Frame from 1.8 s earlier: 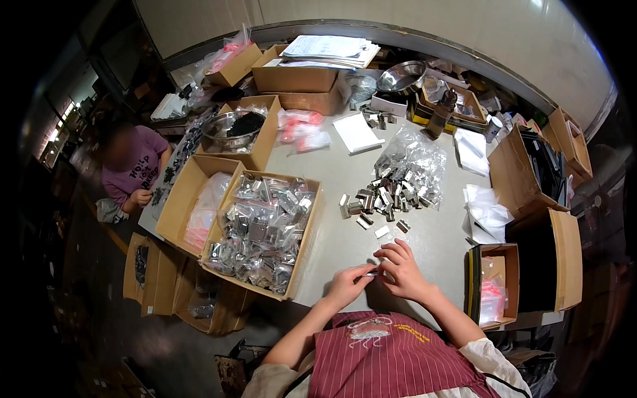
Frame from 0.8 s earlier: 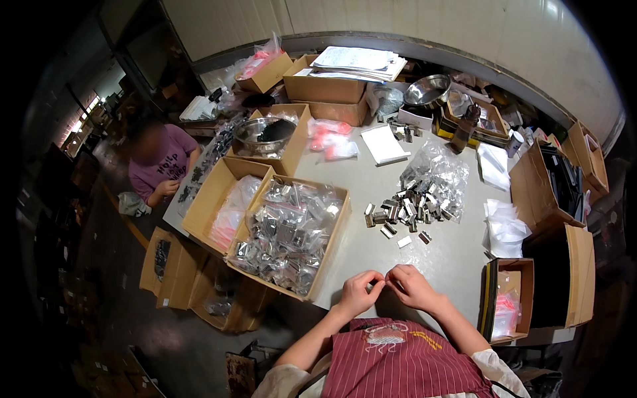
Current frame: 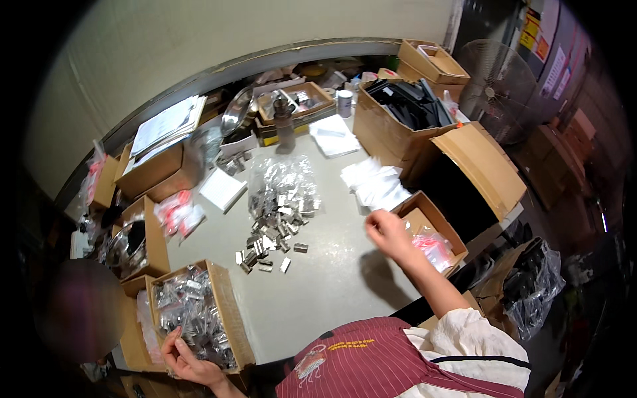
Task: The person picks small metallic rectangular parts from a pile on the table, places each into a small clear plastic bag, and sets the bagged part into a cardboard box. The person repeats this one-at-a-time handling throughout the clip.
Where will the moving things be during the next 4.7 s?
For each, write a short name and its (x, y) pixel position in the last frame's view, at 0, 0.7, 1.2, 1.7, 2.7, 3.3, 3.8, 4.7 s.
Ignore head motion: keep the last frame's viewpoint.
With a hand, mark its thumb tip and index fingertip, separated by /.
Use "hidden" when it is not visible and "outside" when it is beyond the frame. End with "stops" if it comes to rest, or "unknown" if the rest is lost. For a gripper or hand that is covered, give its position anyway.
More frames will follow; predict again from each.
small clear plastic zip bag: hidden (356, 255) (304, 301) (301, 304) (293, 312) (289, 310) (288, 308) (283, 301)
small rectangular metal clip: (301, 248) (301, 248) (301, 248) (301, 248) (315, 235) (336, 249) (320, 259) (277, 301)
left hand: (176, 342)/(174, 336) (323, 295)/(306, 273) (296, 292)/(293, 292) (306, 305)/(295, 303) (295, 308)/(291, 304) (294, 307)/(290, 302) (295, 305)/(289, 300) (298, 298)/(283, 297)
right hand: (370, 228)/(370, 224) (359, 263)/(361, 253) (318, 314)/(313, 304) (329, 301)/(309, 294) (333, 241)/(321, 236) (339, 256)/(340, 238) (331, 257)/(334, 258) (295, 262)/(293, 258)

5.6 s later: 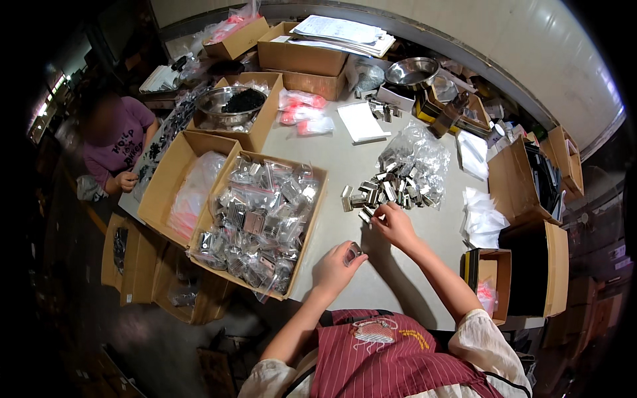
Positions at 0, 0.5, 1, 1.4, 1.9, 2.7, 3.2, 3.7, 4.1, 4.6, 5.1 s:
small rectangular metal clip: (381, 240) (378, 246) (353, 254) hidden hidden hidden hidden hidden hidden hidden hidden
small rectangular metal clip: (366, 215) (372, 223) (372, 223) (369, 230) (369, 227) (369, 227) (369, 227) (367, 226) (370, 234) (393, 219) (392, 230)
small rectangular metal clip: hidden hidden hidden (376, 233) (373, 247) (379, 242) (390, 240) hidden hidden hidden hidden
left hand: (365, 257)/(353, 247) (359, 253)/(359, 244) (366, 258)/(368, 252) (357, 257)/(349, 254) (373, 261)/(362, 244) (372, 250)/(361, 240) (372, 254)/(363, 240) (362, 258)/(353, 247) (358, 254)/(345, 236) (371, 257)/(360, 245) (359, 251)/(350, 246)
right hand: (374, 220)/(378, 217) (391, 243)/(383, 240) (385, 245)/(379, 236) (386, 235)/(387, 235) (385, 249)/(381, 251) (385, 252)/(385, 252) (401, 247)/(396, 248) (373, 238)/(375, 235) (380, 233)/(376, 235) (384, 224)/(392, 219) (390, 200)/(399, 192)

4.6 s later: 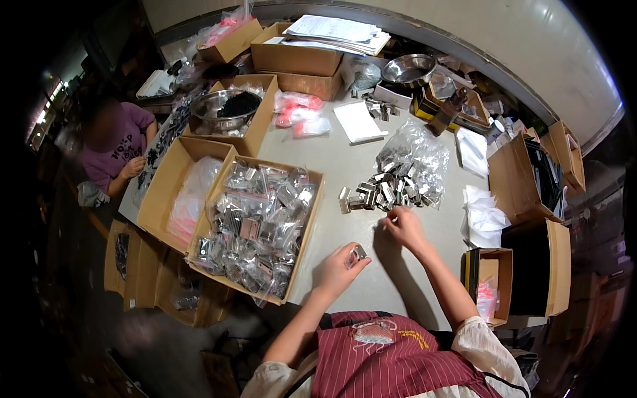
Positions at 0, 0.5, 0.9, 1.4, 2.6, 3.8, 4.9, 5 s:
small clear plastic zip bag: (355, 256) (344, 253) (345, 255) (356, 263) (359, 263) (353, 262) (360, 274) (360, 274)
small rectangular metal clip: hidden (392, 194) (389, 216) (373, 254) (371, 253) (362, 256) (379, 265) (378, 266)
left hand: (369, 259)/(358, 246) (357, 253)/(348, 248) (358, 257)/(353, 248) (374, 266)/(369, 245) (376, 264)/(366, 243) (367, 264)/(363, 253) (374, 258)/(377, 256) (375, 258)/(378, 257)
right hand: (382, 224)/(390, 220) (387, 200)/(397, 192) (396, 216)/(396, 216) (386, 252)/(386, 259) (385, 243)/(383, 249) (398, 241)/(396, 236) (386, 265)/(380, 256) (387, 265)/(381, 257)

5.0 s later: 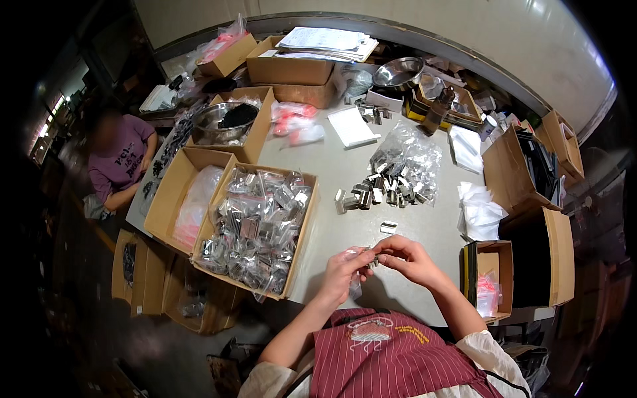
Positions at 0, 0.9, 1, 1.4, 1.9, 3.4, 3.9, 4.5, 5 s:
small rectangular metal clip: (373, 261) (381, 271) (382, 271) (382, 271) (383, 268) (369, 273) hidden hidden hidden
left hand: (368, 253)/(372, 252) (377, 263)/(380, 265) (377, 262)/(381, 265) (376, 262)/(380, 265) (373, 260)/(378, 266) (374, 280)/(364, 270) (370, 282)/(369, 269) (374, 284)/(376, 278) (368, 276)/(373, 266)
right hand: (381, 260)/(376, 253) (389, 270)/(385, 263) (389, 270)/(385, 263) (386, 273)/(385, 264) (387, 272)/(387, 264) (379, 279)/(376, 265) (372, 282)/(366, 266) (362, 278)/(361, 265) (360, 284)/(359, 276)

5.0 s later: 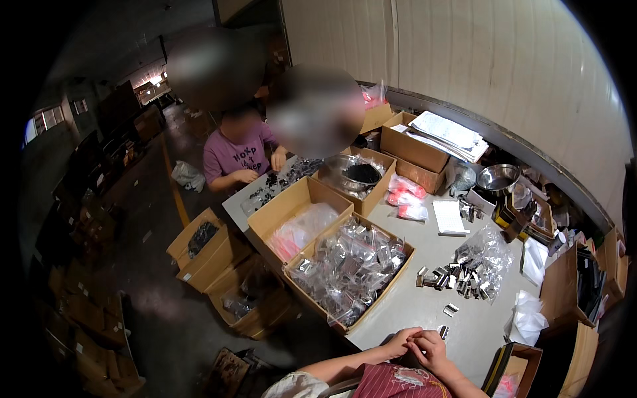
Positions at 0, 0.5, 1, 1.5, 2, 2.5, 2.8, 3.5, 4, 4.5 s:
small clear plastic zip bag: (411, 341) (416, 333) (413, 334) (410, 336) (410, 344) (419, 346) (411, 333) (388, 295) (368, 261) hidden
left hand: (414, 346)/(422, 339) (413, 312)/(425, 323) (412, 312)/(420, 323) (411, 314)/(415, 326) (414, 335)/(423, 329) (410, 344)/(415, 337) (401, 338)/(405, 336) (409, 341)/(413, 336) (373, 262)/(374, 262) (417, 302)/(418, 302)
right hand: (409, 346)/(411, 340) (418, 337)/(423, 322) (415, 338)/(417, 332) (413, 335)/(415, 330) (417, 352)/(415, 339) (421, 353)/(424, 346) (420, 349)/(423, 344) (421, 349)/(424, 341) (508, 360)/(515, 357) (523, 372)/(524, 368)

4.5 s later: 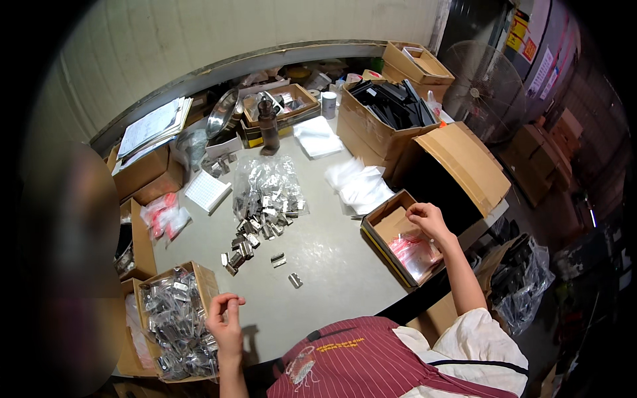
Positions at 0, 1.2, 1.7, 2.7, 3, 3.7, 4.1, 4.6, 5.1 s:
small clear plastic zip bag: (410, 229) (286, 302) (277, 312) (281, 309) (277, 306) (270, 303) (270, 309) (273, 315) (263, 312)
small rectangular metal clip: (295, 281) (295, 281) (296, 279) (293, 296) (282, 296) (268, 300) hidden hidden hidden
small rectangular metal clip: hidden hidden hidden hidden hidden hidden (287, 279) (277, 301) hidden
left hand: (234, 300)/(236, 299) (291, 307)/(280, 300) (285, 309)/(277, 301) (293, 304)/(284, 302) (284, 301)/(279, 300) (277, 302)/(269, 304) (279, 301)/(271, 303) (271, 304)/(270, 305) (267, 306)/(261, 309)
right hand: (410, 219)/(407, 216) (314, 303)/(290, 299) (308, 282)/(297, 269) (301, 298)/(293, 290) (297, 296)/(295, 288) (292, 254)/(290, 253) (291, 277)/(291, 278) (297, 302)/(286, 300) (291, 268)/(288, 264)

